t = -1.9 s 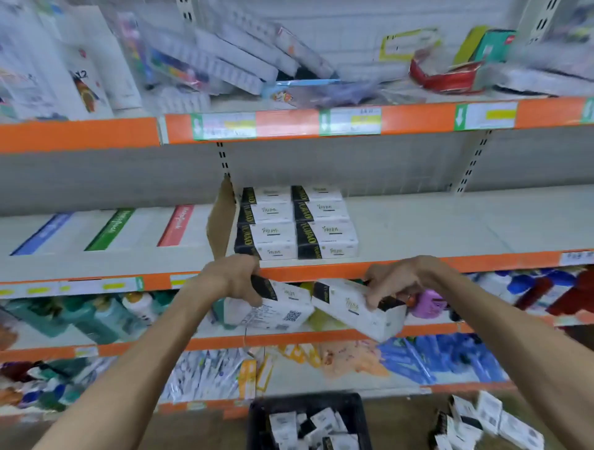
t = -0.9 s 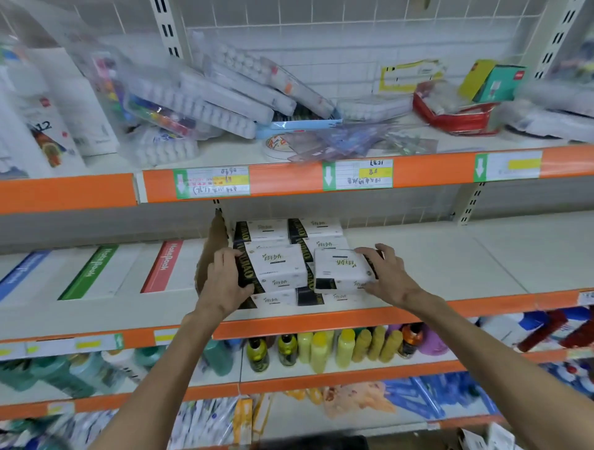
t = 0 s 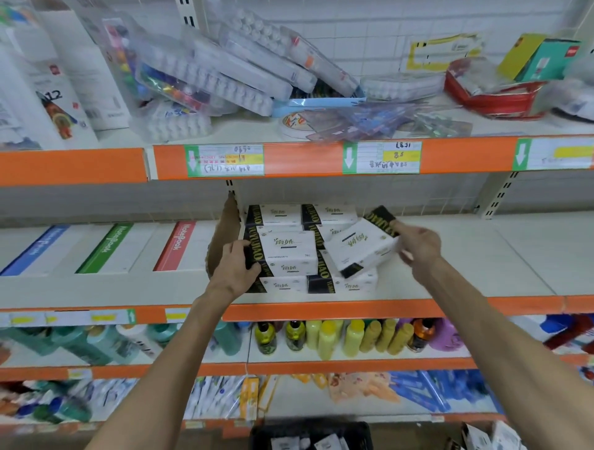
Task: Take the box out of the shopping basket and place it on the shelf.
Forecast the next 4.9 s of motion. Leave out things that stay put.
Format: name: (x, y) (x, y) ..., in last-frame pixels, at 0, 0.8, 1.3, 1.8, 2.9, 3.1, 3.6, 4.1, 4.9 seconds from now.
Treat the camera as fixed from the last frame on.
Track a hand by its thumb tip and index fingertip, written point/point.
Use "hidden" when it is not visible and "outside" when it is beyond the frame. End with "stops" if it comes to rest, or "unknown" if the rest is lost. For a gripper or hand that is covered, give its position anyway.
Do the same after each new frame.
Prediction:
white and black tissue pack: (283, 252) (279, 243) (273, 218) (272, 206) stops
white and black tissue pack: (364, 243) (344, 245) (334, 217) (329, 204) stops
left hand: (258, 262)/(247, 240) (263, 248)/(244, 236) (262, 221)/(243, 216) (255, 216)/(245, 206) (307, 381)/(306, 364) (310, 440)/(312, 428) outside outside outside
right hand: (390, 222)/(397, 233) (367, 265)/(360, 235) (352, 226)/(364, 211) (345, 211)/(358, 198) (340, 357)/(342, 343) (352, 422)/(353, 407) outside outside outside

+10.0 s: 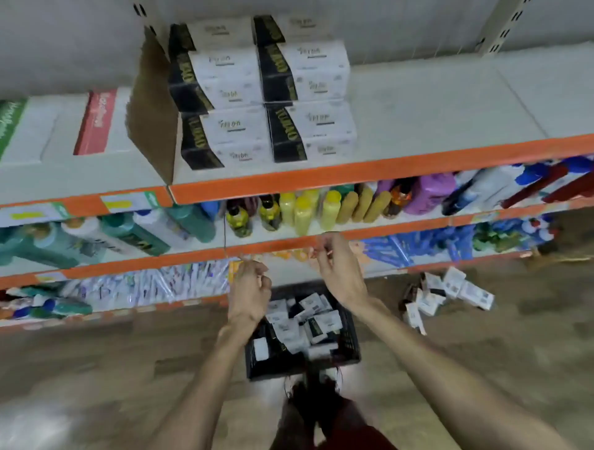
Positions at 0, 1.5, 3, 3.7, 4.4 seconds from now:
white and black tissue pack: (286, 331) (287, 333) (277, 286) (225, 148) (222, 126)
white and black tissue pack: (325, 323) (326, 327) (323, 287) (350, 127) (315, 109)
left hand: (263, 276)/(266, 269) (283, 337)/(267, 339) (267, 290)/(250, 278) (194, 155)/(180, 152) (208, 138)/(188, 146)
right hand: (322, 248)/(319, 244) (322, 334)/(322, 319) (323, 291)/(326, 258) (341, 118)/(337, 78) (324, 139)/(314, 89)

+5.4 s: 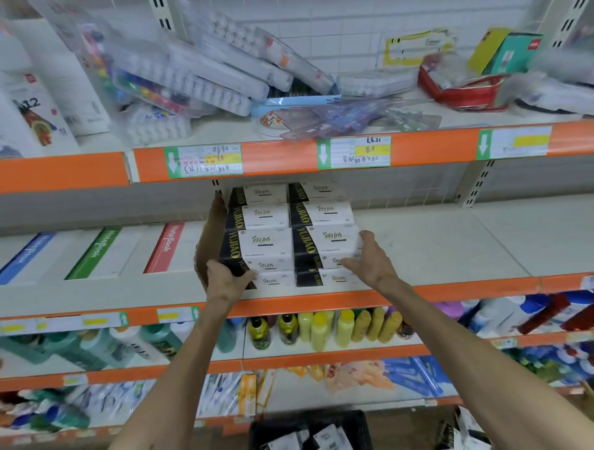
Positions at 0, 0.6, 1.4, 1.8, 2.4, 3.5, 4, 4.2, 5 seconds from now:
white and black tissue pack: outside outside outside outside outside (314, 444) (337, 372) (351, 354) (438, 264)
white and black tissue pack: outside outside outside outside outside outside (417, 397) (455, 364) (506, 255)
left hand: (254, 273)/(222, 267) (286, 389)/(292, 387) outside outside outside outside (316, 385)/(304, 377) (324, 371)/(312, 360) (414, 273)/(406, 279)
right hand: (341, 261)/(358, 239) (361, 361)/(363, 354) outside outside outside outside (430, 383)/(453, 368) (477, 343)/(488, 330) (523, 238)/(523, 247)

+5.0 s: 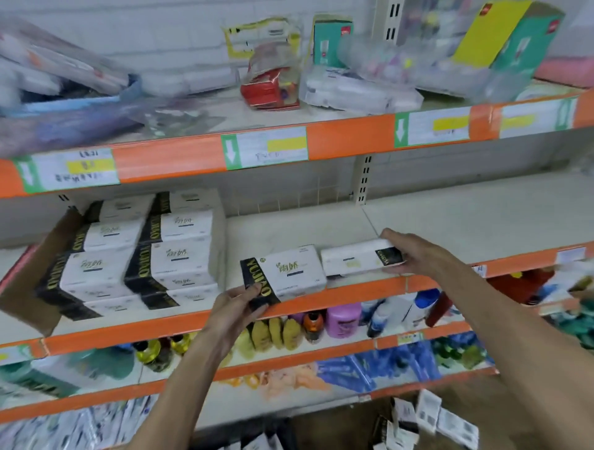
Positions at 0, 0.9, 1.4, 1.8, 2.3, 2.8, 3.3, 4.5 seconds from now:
white and black tissue pack: (284, 275) (277, 263) (277, 261) (276, 261) (272, 260) (270, 253) (270, 252) (254, 214)
white and black tissue pack: (362, 258) (353, 250) (344, 234) (339, 234) (339, 245) (335, 239) (336, 241) (308, 206)
left hand: (260, 287)/(260, 292) (250, 275)/(246, 275) (251, 271)/(252, 276) (262, 279)/(258, 273) (262, 283)/(249, 272) (270, 281)/(257, 268) (268, 281)/(251, 265) (262, 236)/(242, 229)
right hand: (376, 238)/(379, 248) (362, 236)/(365, 232) (363, 241)/(369, 235) (357, 247)/(348, 225) (360, 255)/(349, 235) (354, 251)/(347, 234) (358, 251)/(349, 235) (328, 220)/(330, 199)

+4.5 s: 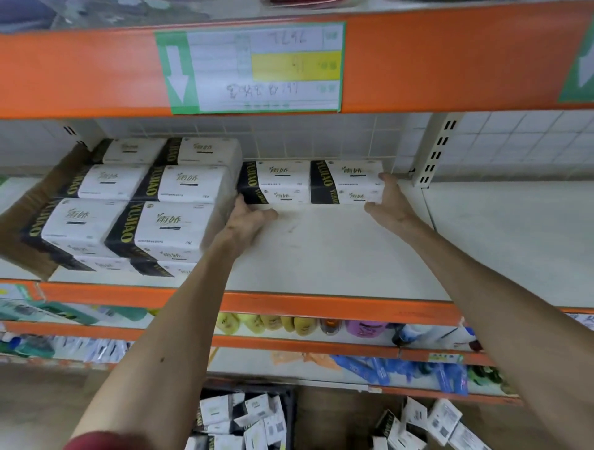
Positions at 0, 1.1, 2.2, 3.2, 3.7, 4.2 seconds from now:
white and black tissue pack: hidden outside outside (193, 448) (190, 449) (146, 427)
white and black tissue pack: hidden (243, 446) (243, 446) (252, 438) outside (218, 427)
left hand: (279, 212)/(259, 198) (140, 381)/(157, 373) outside outside/(182, 444) outside/(178, 445) (140, 445)/(127, 410)
right hand: (371, 204)/(380, 175) (197, 352)/(205, 337) outside (249, 444)/(251, 448) outside (217, 435)/(237, 447)

